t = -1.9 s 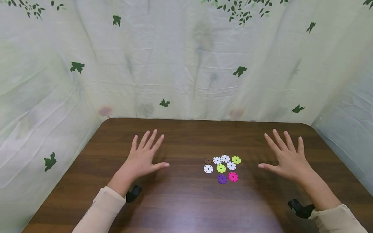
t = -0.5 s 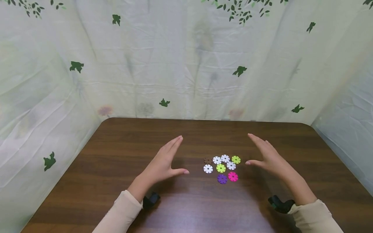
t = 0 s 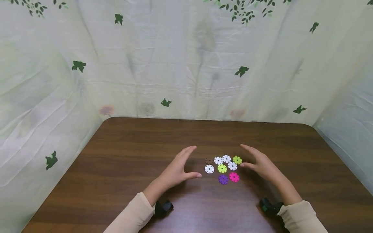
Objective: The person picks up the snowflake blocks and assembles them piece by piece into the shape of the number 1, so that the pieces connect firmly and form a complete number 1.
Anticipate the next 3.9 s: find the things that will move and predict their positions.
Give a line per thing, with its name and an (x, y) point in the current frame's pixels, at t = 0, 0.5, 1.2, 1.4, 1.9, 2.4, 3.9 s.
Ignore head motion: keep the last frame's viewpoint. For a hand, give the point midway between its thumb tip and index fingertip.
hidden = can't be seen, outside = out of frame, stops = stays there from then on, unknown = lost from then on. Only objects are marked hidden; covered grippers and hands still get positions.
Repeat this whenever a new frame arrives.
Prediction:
white snowflake block: (209, 169) (209, 169) (209, 169) (209, 169) (210, 168) (211, 167) (207, 148)
yellow-green snowflake block: (237, 160) (237, 160) (237, 160) (237, 160) (239, 160) (239, 159) (221, 146)
left hand: (194, 160) (197, 165) (204, 167) (205, 167) (207, 167) (209, 164) (205, 148)
right hand: (235, 155) (233, 159) (233, 160) (232, 160) (234, 161) (233, 158) (219, 147)

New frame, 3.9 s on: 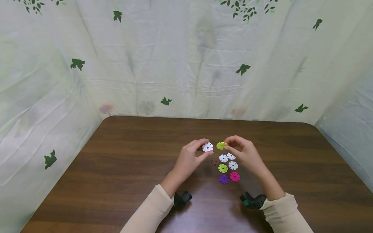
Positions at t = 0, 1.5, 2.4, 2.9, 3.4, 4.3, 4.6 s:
white snowflake block: (207, 148) (208, 150) (203, 149) (194, 149) stops
yellow-green snowflake block: (221, 146) (217, 148) (209, 149) (201, 149) stops
pink snowflake block: (235, 177) (235, 177) (235, 177) (235, 177) (235, 177) (236, 173) (234, 164)
left hand: (206, 148) (207, 148) (205, 150) (195, 149) stops
right hand: (219, 146) (214, 149) (216, 148) (229, 163) (230, 174) (230, 170) (229, 163)

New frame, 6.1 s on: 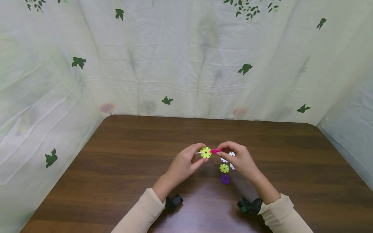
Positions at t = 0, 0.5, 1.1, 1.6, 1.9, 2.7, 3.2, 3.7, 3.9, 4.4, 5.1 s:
white snowflake block: (199, 153) (199, 155) (197, 153) (195, 159) stops
pink snowflake block: (215, 151) (215, 153) (213, 153) (210, 156) (209, 156) stops
white snowflake block: (232, 166) (232, 166) (232, 166) (232, 166) (232, 166) (232, 166) (232, 166) (235, 167) (234, 168) (232, 158) (222, 152)
right hand: (212, 153) (212, 154) (210, 154) (207, 156) (206, 157) (223, 158) (228, 164) (228, 167) (228, 166) (227, 157) (219, 153)

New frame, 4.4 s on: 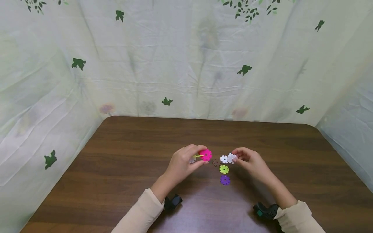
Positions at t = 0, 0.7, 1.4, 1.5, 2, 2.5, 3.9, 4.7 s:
yellow-green snowflake block: (199, 156) (199, 157) (201, 160) (201, 160) (201, 161) (200, 160) (194, 162) (194, 161)
white snowflake block: (232, 159) (223, 153) (219, 156) (218, 156) (218, 157) (217, 157) (208, 157) (208, 157)
right hand: (227, 158) (219, 154) (215, 158) (215, 158) (214, 160) (213, 158) (219, 163) (219, 179)

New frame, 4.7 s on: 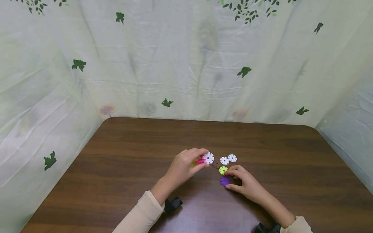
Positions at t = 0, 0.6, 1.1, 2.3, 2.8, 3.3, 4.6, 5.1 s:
white snowflake block: (208, 158) (208, 158) (208, 159) (209, 160) (210, 162) (208, 162) (201, 162) (201, 162)
purple snowflake block: (225, 182) (226, 180) (229, 169) (219, 158) (218, 161) (216, 159) (209, 160) (209, 160)
right hand: (219, 180) (220, 178) (223, 169) (215, 160) (214, 162) (212, 159) (226, 149) (227, 155)

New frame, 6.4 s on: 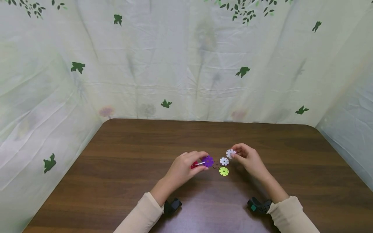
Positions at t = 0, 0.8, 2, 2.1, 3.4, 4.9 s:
purple snowflake block: (207, 162) (209, 162) (210, 162) (210, 162) (198, 161) (197, 160)
white snowflake block: (231, 153) (220, 160) (217, 160) (217, 160) (207, 159) (206, 158)
right hand: (225, 153) (216, 161) (214, 161) (213, 160) (215, 160) (218, 164)

